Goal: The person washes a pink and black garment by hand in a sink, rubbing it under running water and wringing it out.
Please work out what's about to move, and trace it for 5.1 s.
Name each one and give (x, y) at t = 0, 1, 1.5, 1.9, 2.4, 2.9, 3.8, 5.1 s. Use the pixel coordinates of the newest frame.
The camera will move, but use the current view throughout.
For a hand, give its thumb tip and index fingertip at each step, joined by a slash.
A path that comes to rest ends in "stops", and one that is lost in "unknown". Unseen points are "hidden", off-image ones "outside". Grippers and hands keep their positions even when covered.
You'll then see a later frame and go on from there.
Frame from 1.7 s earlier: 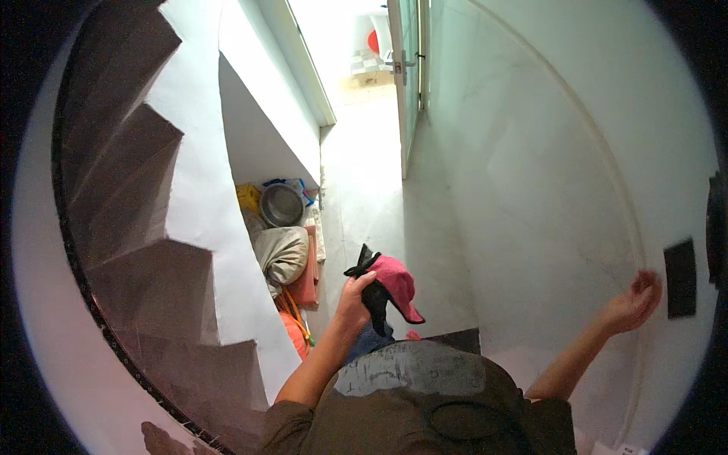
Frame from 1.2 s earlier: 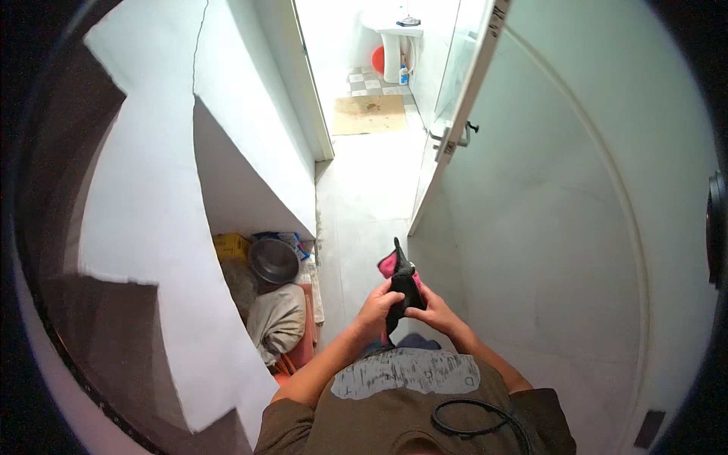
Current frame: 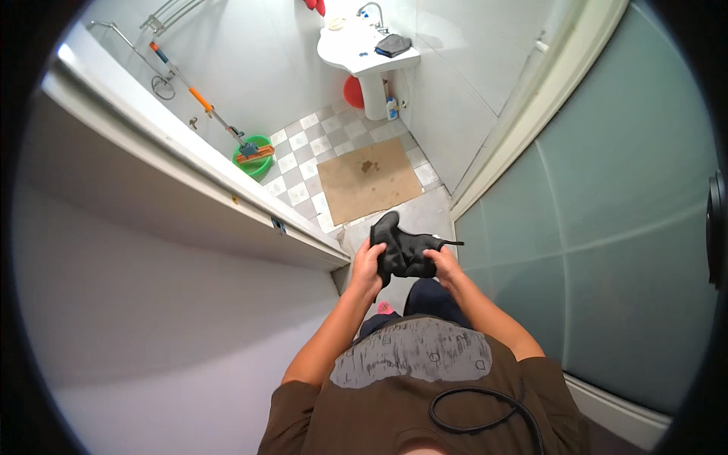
pink and black cloth: (404, 250) (347, 72) (348, 57) (351, 67) (350, 64) (351, 65) (346, 60) (345, 62)
grey and blue folded cloth: (394, 45) (394, 45) (394, 45) (394, 45) (394, 45) (394, 45) (406, 40) (375, 32)
left hand: (384, 245)/(385, 232) (323, 77)/(322, 74) (341, 57)/(342, 56) (338, 72)/(343, 72) (338, 66)/(343, 67) (339, 66)/(343, 68) (326, 60)/(330, 60) (327, 64)/(330, 64)
right hand: (424, 252)/(422, 245) (369, 71)/(368, 68) (371, 46)/(370, 41) (389, 48)/(401, 44) (394, 47)/(397, 40) (392, 46)/(394, 40) (412, 51)/(419, 50) (398, 52)/(400, 50)

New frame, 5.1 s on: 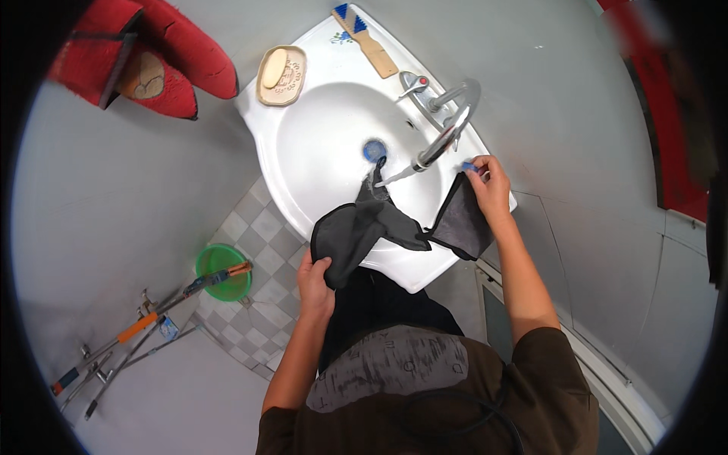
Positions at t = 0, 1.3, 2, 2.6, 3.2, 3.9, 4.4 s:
blue drain plug: (469, 166) (377, 153) (378, 154) (376, 153) stops
left hand: (328, 259)/(326, 238) (346, 289)/(353, 261) (343, 287)/(348, 262) (342, 287)/(348, 260) (354, 279)/(361, 251) (362, 270)/(369, 243) (348, 253)/(351, 224)
right hand: (470, 171)/(476, 166) (381, 162)/(379, 147) (383, 158)/(383, 156) (384, 159)/(382, 154) (383, 150)/(383, 148) (384, 148)/(384, 149) (381, 167)/(379, 158)

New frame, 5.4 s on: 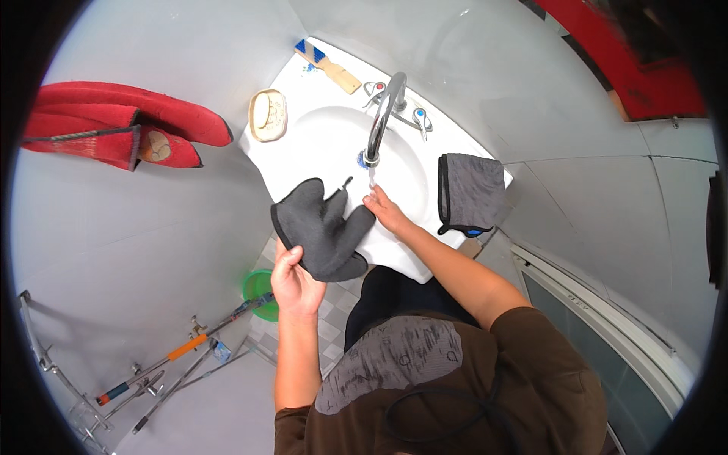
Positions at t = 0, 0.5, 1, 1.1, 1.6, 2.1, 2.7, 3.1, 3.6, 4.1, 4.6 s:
pink and black cloth: (322, 230) (338, 207) (362, 178) (366, 178) (358, 186) (338, 186) (360, 203) (365, 173) (350, 173) (352, 191) (374, 189)
left hand: (297, 253)/(294, 212) (308, 221)/(309, 186) (319, 182)/(324, 162) (326, 181)/(333, 162) (350, 165)/(368, 167) (344, 184)/(351, 178) (356, 182)/(371, 182) (347, 174)/(358, 168) (334, 184)/(338, 147) (347, 174)/(362, 179) (351, 163)/(361, 165)
right hand: (364, 200)/(371, 189) (396, 172)/(388, 173) (422, 157)/(419, 144) (421, 159)/(419, 145) (330, 204)/(338, 194) (333, 191)/(343, 185) (361, 240)/(363, 236) (380, 185)/(390, 171) (369, 186)/(372, 170) (343, 206)/(353, 205) (386, 163)/(389, 172)

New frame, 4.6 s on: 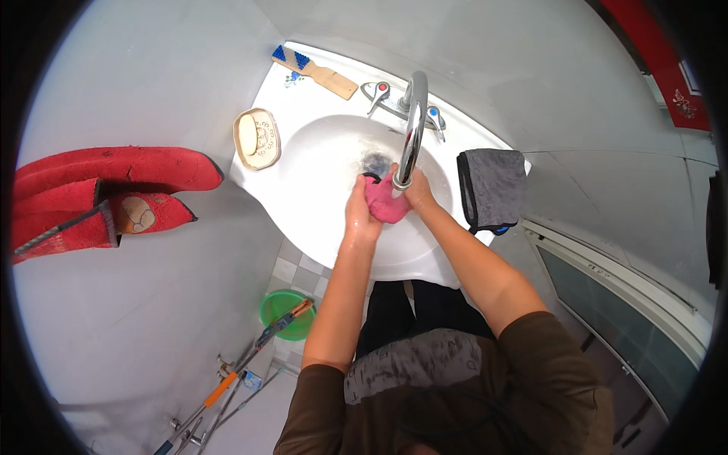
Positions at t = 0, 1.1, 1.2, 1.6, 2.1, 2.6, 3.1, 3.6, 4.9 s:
pink and black cloth: (386, 199) (363, 196) (355, 201) (382, 195) (375, 192) (378, 191) (364, 189) (371, 204) (379, 208)
left hand: (356, 177)/(367, 177) (361, 186)/(370, 185) (363, 186)/(374, 186) (353, 188)/(359, 175) (365, 199)/(356, 171) (361, 191)/(353, 175) (346, 191)/(333, 179) (366, 192)/(372, 185) (359, 193)/(364, 185)
right hand: (392, 169)/(396, 178) (354, 219)/(357, 212) (355, 218)/(358, 209) (396, 186)/(390, 176) (403, 188)/(395, 182) (402, 192)/(401, 179) (387, 199)/(391, 189) (361, 192)/(367, 197) (389, 192)/(387, 183)

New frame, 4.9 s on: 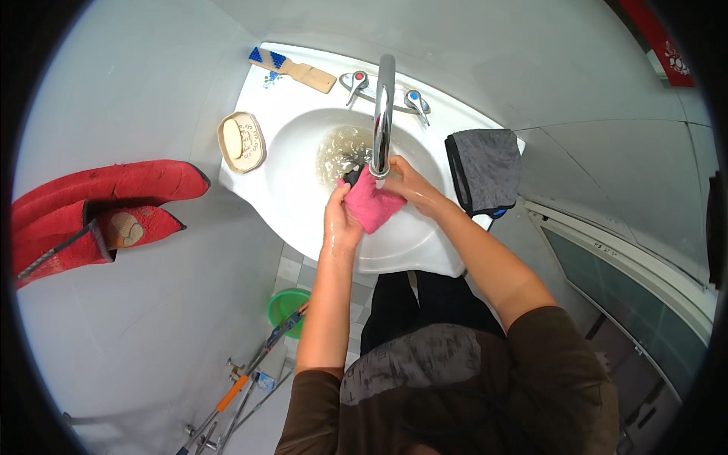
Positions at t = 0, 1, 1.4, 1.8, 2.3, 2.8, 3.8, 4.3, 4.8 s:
pink and black cloth: (371, 199) (363, 192) (359, 195) (362, 196) (358, 200) (350, 178) (360, 188) (369, 193) (368, 207)
left hand: (349, 185)/(354, 177) (365, 183)/(373, 176) (359, 193)/(362, 181) (350, 203)/(353, 185) (346, 184)/(367, 186) (338, 175)/(351, 166) (353, 194)/(345, 166) (328, 198)/(321, 178) (345, 177)/(366, 181)
right hand: (380, 182)/(378, 173) (364, 178)/(370, 176) (365, 182)/(368, 183) (376, 152)/(371, 155) (331, 242)/(333, 238) (348, 201)/(348, 191) (393, 164)/(389, 170) (427, 193)/(424, 176) (350, 239)/(353, 228)

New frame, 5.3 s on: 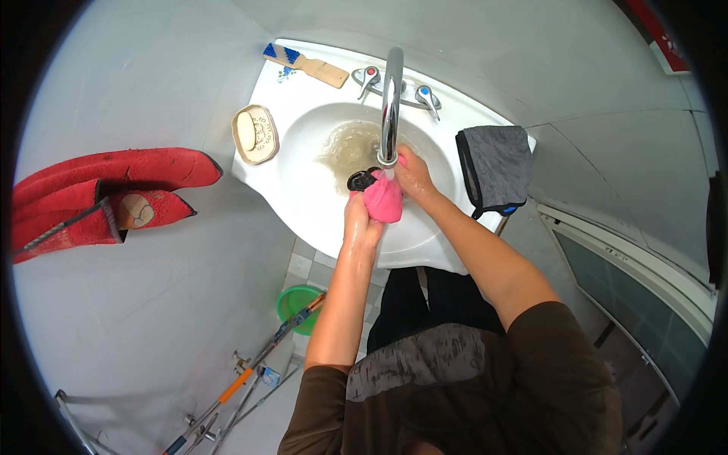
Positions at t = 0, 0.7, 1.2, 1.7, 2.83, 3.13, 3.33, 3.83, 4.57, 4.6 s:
pink and black cloth: (380, 195) (378, 203) (382, 200) (379, 203) (355, 190) (351, 189) (377, 193) (363, 178) stops
left hand: (368, 186)/(373, 178) (364, 195)/(373, 184) (368, 194)/(373, 181) (362, 200)/(369, 188) (337, 172)/(358, 165) (338, 178)/(353, 171) (356, 176)/(366, 177) (348, 193)/(341, 184) (317, 192)/(308, 181) (316, 191)/(307, 181)
right hand: (385, 161)/(390, 160) (381, 160)/(380, 158) (448, 130)/(440, 132) (414, 121)/(418, 120) (343, 229)/(353, 221) (347, 193)/(351, 187) (390, 157)/(394, 157) (400, 173)/(400, 164) (417, 149)/(425, 146) (419, 152)/(427, 148)

